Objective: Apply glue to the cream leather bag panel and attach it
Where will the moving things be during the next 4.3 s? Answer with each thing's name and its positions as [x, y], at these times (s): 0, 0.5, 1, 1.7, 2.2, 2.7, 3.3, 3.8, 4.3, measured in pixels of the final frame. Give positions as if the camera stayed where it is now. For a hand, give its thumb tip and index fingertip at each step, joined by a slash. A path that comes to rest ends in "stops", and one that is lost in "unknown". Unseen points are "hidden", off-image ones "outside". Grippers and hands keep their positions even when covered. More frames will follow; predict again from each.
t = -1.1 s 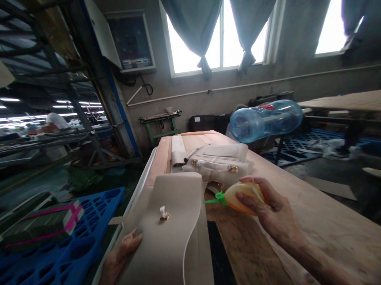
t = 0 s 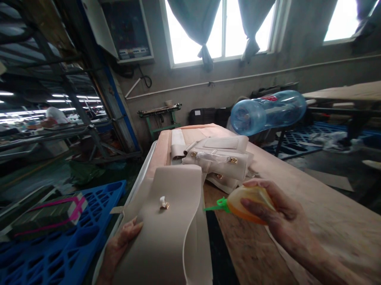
glue squeeze bottle with green nozzle: [249, 203] [261, 224] [280, 255] outside hidden hidden outside outside outside
curved cream leather bag panel with gold clasp: [166, 226] [165, 231] [165, 238] [162, 248] [165, 260] [164, 259] [163, 255] [163, 253] [170, 212]
left hand: [144, 223]/[146, 216] [148, 227]/[151, 219] [143, 236]/[151, 220] [135, 253]/[153, 222] [134, 267]/[150, 234] [135, 269]/[155, 235] [131, 266]/[150, 233] [135, 265]/[155, 232] [166, 180]/[171, 184]
right hand: [244, 195]/[246, 189] [252, 213]/[254, 204] [269, 246]/[269, 230] [294, 255]/[290, 246] unknown

